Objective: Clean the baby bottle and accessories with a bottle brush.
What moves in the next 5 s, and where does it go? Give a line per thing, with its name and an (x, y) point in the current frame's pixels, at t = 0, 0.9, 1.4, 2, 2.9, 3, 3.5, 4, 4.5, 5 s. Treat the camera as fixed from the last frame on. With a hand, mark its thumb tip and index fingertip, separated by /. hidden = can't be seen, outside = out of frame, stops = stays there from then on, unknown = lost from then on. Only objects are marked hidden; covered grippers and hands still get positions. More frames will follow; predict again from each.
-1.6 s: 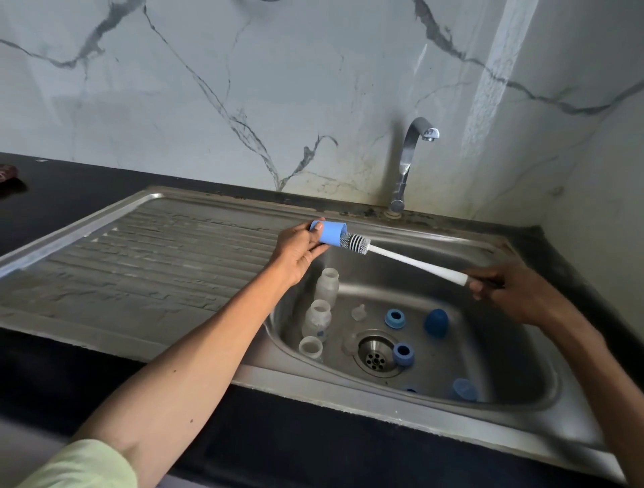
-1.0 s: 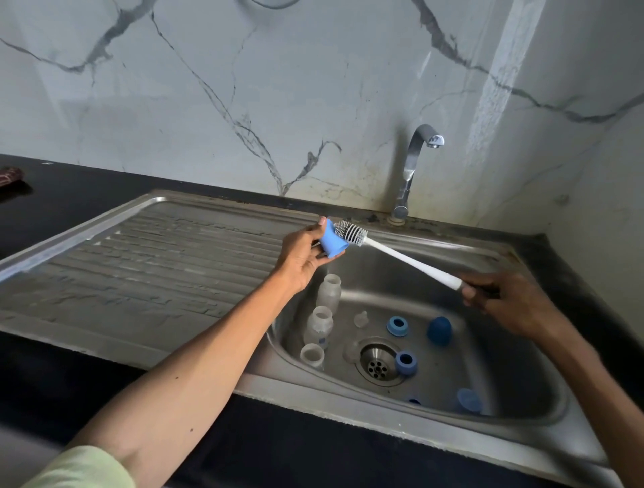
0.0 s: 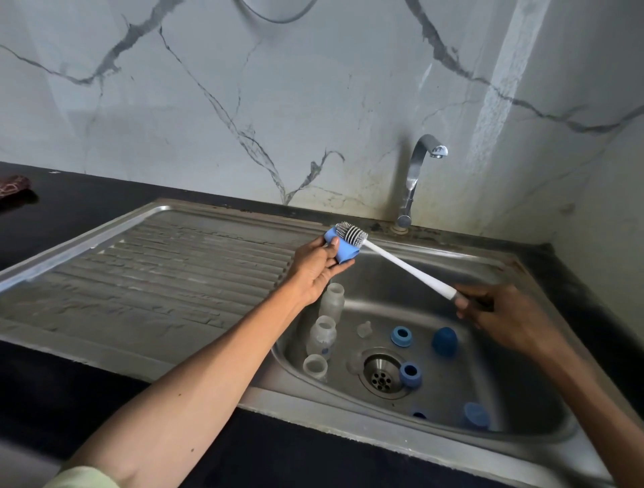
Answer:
white bottle brush: (427, 279) (447, 272) (448, 271) (458, 269) (462, 271) (453, 272) (466, 270) (464, 270) (460, 266) (430, 278)
light blue bottle cap: (342, 247) (347, 255) (355, 258) (356, 258) (368, 267) (370, 269) (364, 260) (357, 253) (355, 248) (343, 243)
left hand: (339, 244)/(342, 238) (355, 261)/(352, 243) (361, 265)/(360, 260) (366, 267)/(363, 257) (374, 286)/(367, 258) (376, 286)/(369, 261) (374, 278)/(363, 252) (380, 267)/(370, 253) (365, 246)/(365, 246) (335, 230)/(352, 238)
right hand: (459, 298)/(451, 291) (484, 294)/(477, 278) (488, 293)/(481, 275) (504, 294)/(492, 271) (510, 291)/(498, 266) (501, 294)/(488, 269) (510, 292)/(501, 269) (509, 291)/(502, 272) (501, 292)/(496, 272) (462, 307)/(453, 285)

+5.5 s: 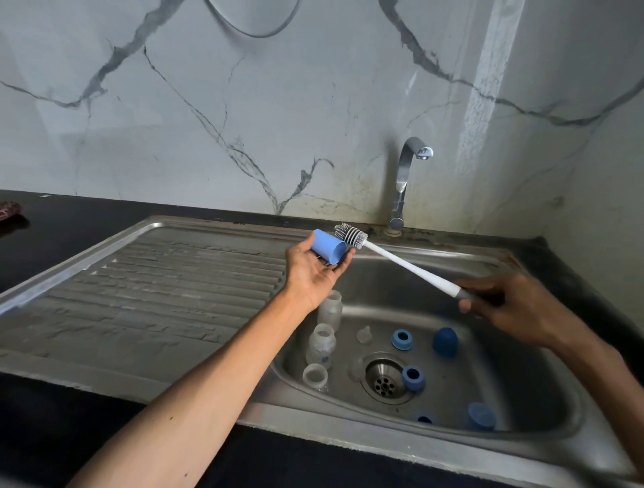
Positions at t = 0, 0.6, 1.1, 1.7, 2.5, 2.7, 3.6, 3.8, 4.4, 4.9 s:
white bottle brush: (431, 278) (430, 276) (448, 270) (452, 273) (470, 263) (468, 267) (466, 275) (459, 280) (432, 295) (437, 293)
light blue bottle cap: (328, 247) (354, 251) (348, 263) (355, 269) (427, 311) (462, 341) (463, 378) stops
clear baby bottle: (315, 378) (315, 378) (315, 378) (315, 378) (315, 378) (315, 378) (315, 378) (315, 378) (319, 377) (333, 358)
left hand: (320, 234)/(337, 240) (351, 245)/(357, 246) (363, 265)/(352, 256) (365, 266)/(358, 263) (435, 318)/(428, 299) (467, 358)/(461, 335) (455, 371)/(453, 331) (415, 348)/(421, 334) (324, 398)/(322, 375) (341, 365)/(330, 344)
right hand: (462, 303)/(451, 285) (458, 305)/(450, 287) (490, 297)/(480, 272) (493, 300)/(482, 274) (508, 285)/(500, 266) (504, 287)/(499, 266) (506, 294)/(497, 273) (500, 296)/(490, 278) (474, 306)/(460, 289) (479, 307)/(466, 291)

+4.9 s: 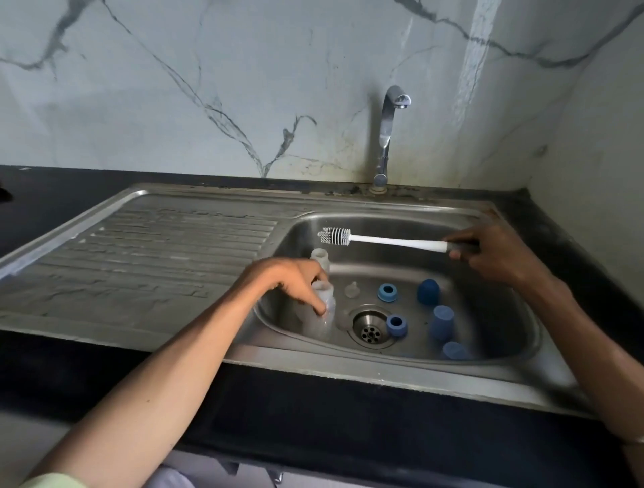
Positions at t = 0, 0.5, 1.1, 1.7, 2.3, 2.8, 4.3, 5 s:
white bottle brush: (416, 244) (428, 227) (414, 245) (414, 243) (413, 231) (415, 228) (415, 234) (417, 238)
clear baby bottle: (319, 309) (306, 241) (324, 243) (343, 243) (332, 220) (330, 223) (332, 225) (325, 225)
left hand: (325, 314)/(315, 296) (324, 248)/(315, 237) (340, 266)/(340, 224) (348, 274)/(341, 228) (340, 236)/(331, 217) (336, 241)/(325, 222) (341, 238)/(334, 225) (327, 210)/(326, 224)
right hand: (454, 254)/(443, 240) (471, 243)/(462, 223) (454, 247)/(447, 257) (456, 252)/(445, 245) (448, 247)/(448, 238) (455, 242)/(458, 232) (458, 221)/(474, 253) (452, 244)/(462, 249)

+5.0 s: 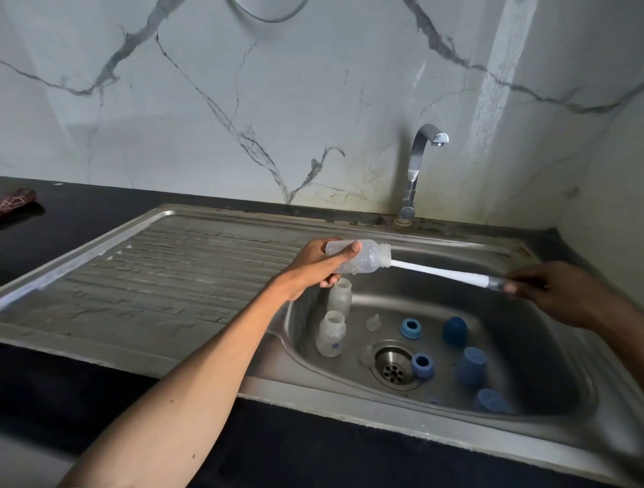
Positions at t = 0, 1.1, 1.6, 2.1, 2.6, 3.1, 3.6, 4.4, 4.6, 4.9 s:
white bottle brush: (453, 275) (450, 271) (443, 280) (442, 266) (457, 265) (469, 273) (475, 264) (436, 254) (450, 254) (444, 256)
clear baby bottle: (357, 257) (355, 256) (358, 249) (358, 259) (347, 251) (345, 252) (346, 240) (359, 254) (361, 251) (347, 248)
left hand: (363, 242)/(358, 256) (352, 230)/(358, 255) (352, 225)/(353, 236) (351, 235)/(353, 256) (341, 226)/(341, 247) (341, 228)/(341, 249) (338, 215)/(341, 237) (376, 258)/(365, 250) (371, 251)/(365, 248) (357, 248)/(352, 247)
right hand: (492, 285)/(501, 289) (504, 291)/(486, 280) (494, 295)/(478, 301) (493, 278)/(476, 266) (512, 282)/(493, 270) (525, 289)/(502, 288) (528, 291)/(519, 297) (488, 284)/(480, 262) (501, 283)/(492, 261) (496, 285)/(487, 265)

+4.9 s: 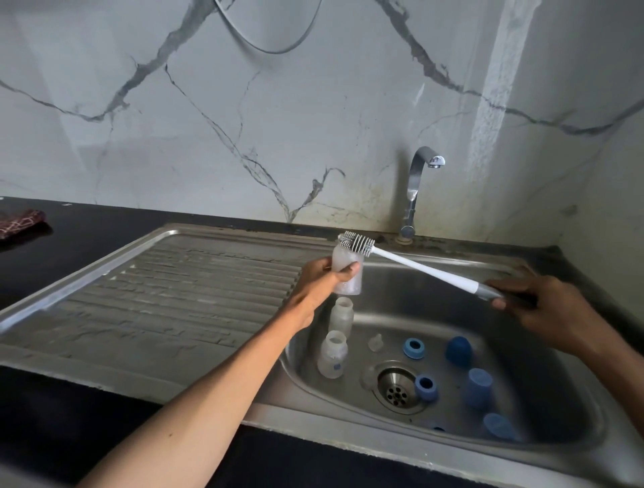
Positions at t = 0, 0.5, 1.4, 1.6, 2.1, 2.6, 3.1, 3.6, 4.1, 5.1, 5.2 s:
white bottle brush: (444, 276) (449, 276) (446, 274) (444, 277) (467, 270) (461, 267) (468, 263) (462, 270) (457, 269) (448, 271) (441, 280)
clear baby bottle: (347, 268) (351, 266) (352, 268) (357, 272) (360, 274) (359, 285) (355, 285) (351, 281) (346, 268) (351, 263) (343, 258)
left hand: (357, 267)/(353, 267) (362, 271)/(357, 264) (363, 279)/(351, 262) (374, 285)/(355, 268) (376, 293)/(363, 265) (358, 303)/(359, 278) (352, 296)/(352, 277) (353, 295)/(354, 266) (356, 281)/(348, 267) (358, 263)/(357, 262) (349, 256)/(349, 258)
right hand: (497, 306)/(487, 284) (501, 307)/(490, 283) (499, 306)/(486, 284) (498, 308)/(488, 285) (528, 295)/(520, 270) (529, 282)/(510, 257) (536, 271)/(520, 249) (526, 284)/(512, 258) (517, 294)/(504, 268) (494, 305)/(489, 280) (486, 317)/(477, 293)

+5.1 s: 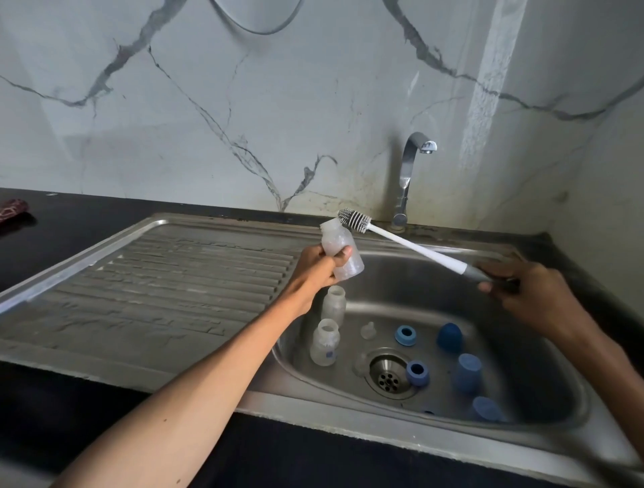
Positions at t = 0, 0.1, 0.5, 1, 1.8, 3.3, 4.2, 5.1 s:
white bottle brush: (439, 258) (432, 267) (417, 275) (421, 279) (425, 277) (420, 299) (441, 289) (432, 287)
clear baby bottle: (342, 251) (335, 246) (345, 253) (343, 247) (347, 239) (328, 238) (334, 237) (334, 240)
left hand: (349, 251)/(348, 250) (340, 244)/(340, 246) (349, 250)/(349, 248) (347, 250)/(349, 247) (351, 248)/(352, 239) (323, 236)/(334, 232) (326, 229)/(340, 233) (328, 233)/(341, 233)
right hand: (484, 290)/(480, 266) (476, 303)/(468, 279) (453, 309)/(444, 286) (457, 315)/(449, 293) (456, 315)/(447, 292) (459, 344)/(446, 331) (483, 335)/(471, 325) (467, 325)/(453, 307)

